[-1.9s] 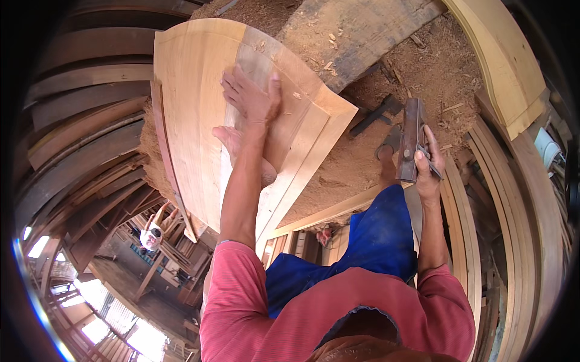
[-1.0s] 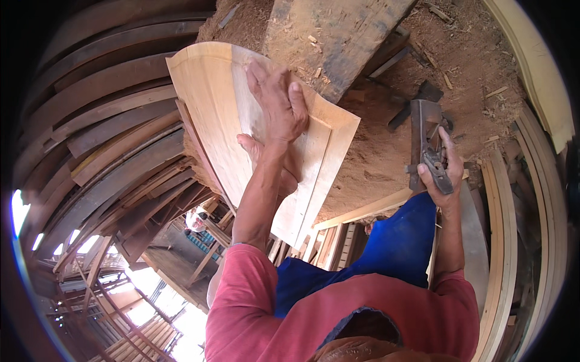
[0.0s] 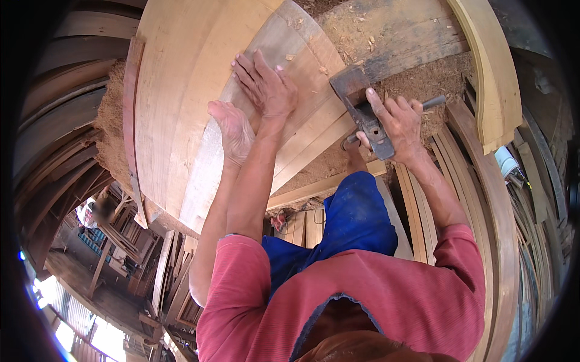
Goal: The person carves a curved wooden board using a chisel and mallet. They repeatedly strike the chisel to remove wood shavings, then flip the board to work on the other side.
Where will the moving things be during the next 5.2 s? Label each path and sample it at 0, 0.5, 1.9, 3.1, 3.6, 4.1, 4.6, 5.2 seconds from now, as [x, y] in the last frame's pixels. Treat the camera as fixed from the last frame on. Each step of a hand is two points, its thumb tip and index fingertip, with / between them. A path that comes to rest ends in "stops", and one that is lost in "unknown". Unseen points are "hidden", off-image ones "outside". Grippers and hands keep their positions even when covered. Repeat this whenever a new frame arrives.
dark wooden hand plane: [363, 110] [374, 78] [331, 40] [402, 126] [414, 111] [415, 116] stops
wide curved-top wooden panel: [217, 100] [217, 100] [217, 100] [217, 100] [217, 100] [217, 96] [226, 124] [251, 122]
left hand: [280, 69]/[255, 51] [280, 67]/[256, 49] [285, 67]/[261, 50] [327, 94]/[319, 56] [322, 102]/[320, 88] [317, 83]/[303, 54] [319, 107]/[303, 81] [313, 115]/[296, 87]
right hand: [359, 128]/[367, 86] [363, 101]/[380, 55] [328, 73]/[343, 25] [401, 119]/[409, 126] [410, 120]/[414, 115] [351, 95]/[347, 104] [357, 88]/[351, 95] [367, 157]/[362, 162]

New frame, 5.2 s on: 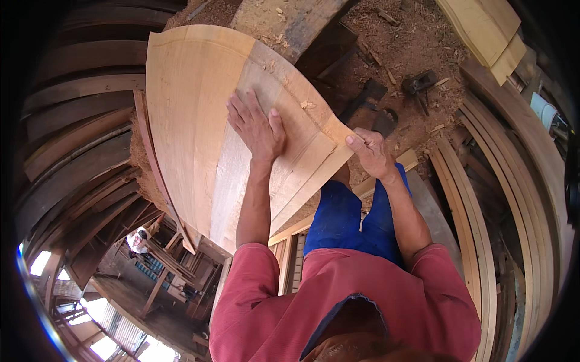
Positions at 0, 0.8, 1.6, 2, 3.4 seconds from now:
wide curved-top wooden panel: [237, 136] [201, 146] [215, 151] [233, 144] [233, 144]
wooden-handled chisel: [370, 106] [370, 106] [370, 106] [370, 106] [396, 147]
left hand: [275, 111]/[248, 90] [240, 92]/[222, 69] [249, 95]/[220, 72] [250, 88]/[226, 68] [268, 83]/[240, 60]
right hand: [348, 138]/[351, 147] [336, 160]/[330, 142] [334, 154]/[337, 154] [350, 111]/[347, 107] [374, 197]/[394, 162]

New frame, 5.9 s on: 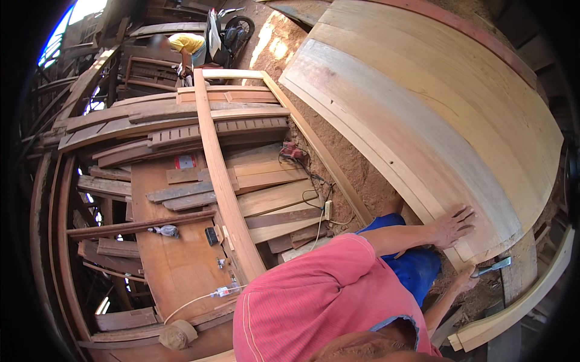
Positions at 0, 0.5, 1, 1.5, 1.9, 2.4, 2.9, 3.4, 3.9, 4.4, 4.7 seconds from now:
wide curved-top wooden panel: [435, 122] [435, 122] [435, 122] [471, 131] [468, 131] [473, 151] [494, 162] [502, 193] stops
wooden-handled chisel: [488, 269] [467, 243] [491, 191] [527, 185] [529, 182] [527, 188] [531, 188] [536, 199] [536, 223] [535, 222] [535, 207]
dark square-headed mallet: [443, 236] [443, 236] [443, 236] [443, 236] [443, 236] [443, 236] [443, 236] [443, 236] [437, 226] [432, 219] [416, 213]
left hand: [458, 241]/[473, 224] [448, 245]/[476, 236] [482, 211]/[513, 197] [512, 192]/[539, 164] [513, 187]/[539, 155] [512, 191]/[541, 162] [521, 196]/[536, 190] [519, 183]/[548, 191] [522, 190]/[551, 202] [520, 186]/[550, 200] [521, 185]/[550, 196]
right hand: [473, 263]/[472, 270] [454, 260]/[470, 262] [457, 281]/[461, 284] [467, 254]/[467, 247] [470, 258]/[468, 247] [466, 259]/[464, 246] [468, 255]/[464, 245] [461, 263]/[463, 254] [435, 218]/[432, 219] [435, 214]/[434, 213] [420, 209]/[420, 209]

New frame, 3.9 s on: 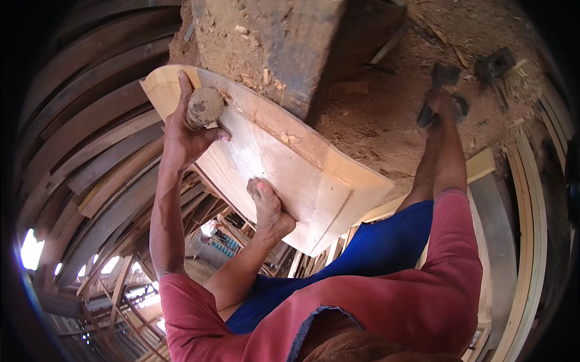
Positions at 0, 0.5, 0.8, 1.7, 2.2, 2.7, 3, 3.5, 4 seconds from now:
wooden-handled chisel: [203, 110] [207, 117] [219, 94] [422, 196] [443, 205] [441, 195] [432, 212] [433, 200] [440, 203]
dark square-headed mallet: [441, 83] [437, 90] [424, 134] [477, 340] [451, 323] [463, 324] [466, 271] [467, 261] [472, 302]
left hand: [230, 131]/[183, 69] [232, 137]/[185, 75] [235, 124]/[190, 66] [453, 318]/[495, 148] [451, 255]/[482, 216] [437, 243]/[476, 205] [414, 248]/[453, 223] [420, 240]/[460, 209] [431, 246]/[470, 215]
right hand: [430, 95]/[435, 95] [428, 90]/[430, 88] [419, 128]/[420, 125] [450, 352]/[465, 341] [430, 328]/[446, 320] [451, 328]/[460, 322] [449, 278]/[452, 266] [446, 262]/[450, 252] [459, 299]/[457, 292]

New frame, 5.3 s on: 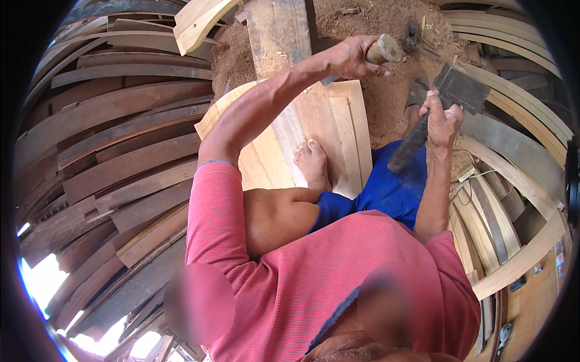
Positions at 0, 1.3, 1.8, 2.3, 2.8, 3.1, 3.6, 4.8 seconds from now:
wooden-handled chisel: [373, 55] [355, 72] [377, 58] [383, 66] [385, 65] [388, 69] [376, 55] [376, 74]
dark square-headed mallet: [452, 100] [406, 90] [466, 112] [437, 90] [462, 98] [458, 101] [449, 107] [465, 104]
left hand: [391, 75]/[391, 56] [366, 88]/[371, 66] [398, 74]/[399, 56] [397, 83]/[403, 65] [400, 84]/[405, 66] [398, 88]/[404, 70] [395, 73]/[395, 53] [389, 93]/[395, 72]
right hand: [432, 92]/[431, 92] [394, 99]/[400, 105] [446, 104]/[446, 104] [422, 90]/[424, 100] [433, 88]/[427, 100] [429, 95]/[428, 94] [428, 107]/[426, 109] [443, 98]/[443, 100]

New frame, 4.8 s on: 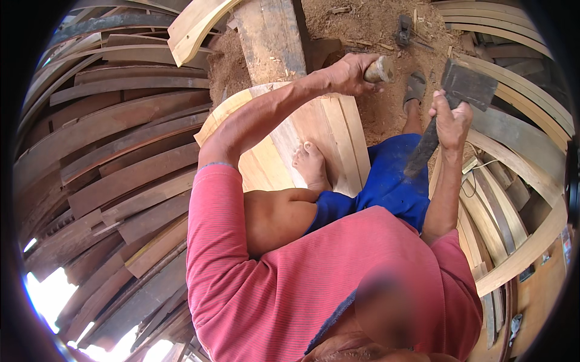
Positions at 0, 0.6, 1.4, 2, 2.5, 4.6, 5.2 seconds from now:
wooden-handled chisel: [369, 72] [375, 78] [373, 74] [367, 39] [386, 52] [264, 54] [294, 72]
dark square-headed mallet: [460, 96] [423, 88] [458, 105] [448, 101] [486, 115] [343, 69] hidden
left hand: [383, 91]/[388, 69] [385, 97]/[391, 74] [383, 95]/[387, 74] [390, 58]/[387, 38] [405, 72]/[405, 51] [282, 53]/[256, 51] [275, 57]/[273, 61]
right hand: [437, 92]/[438, 93] [413, 95]/[415, 102] [431, 98]/[430, 103] [426, 101]/[427, 101] [469, 104]/[469, 103] [325, 47]/[313, 36] [341, 81]/[334, 70]

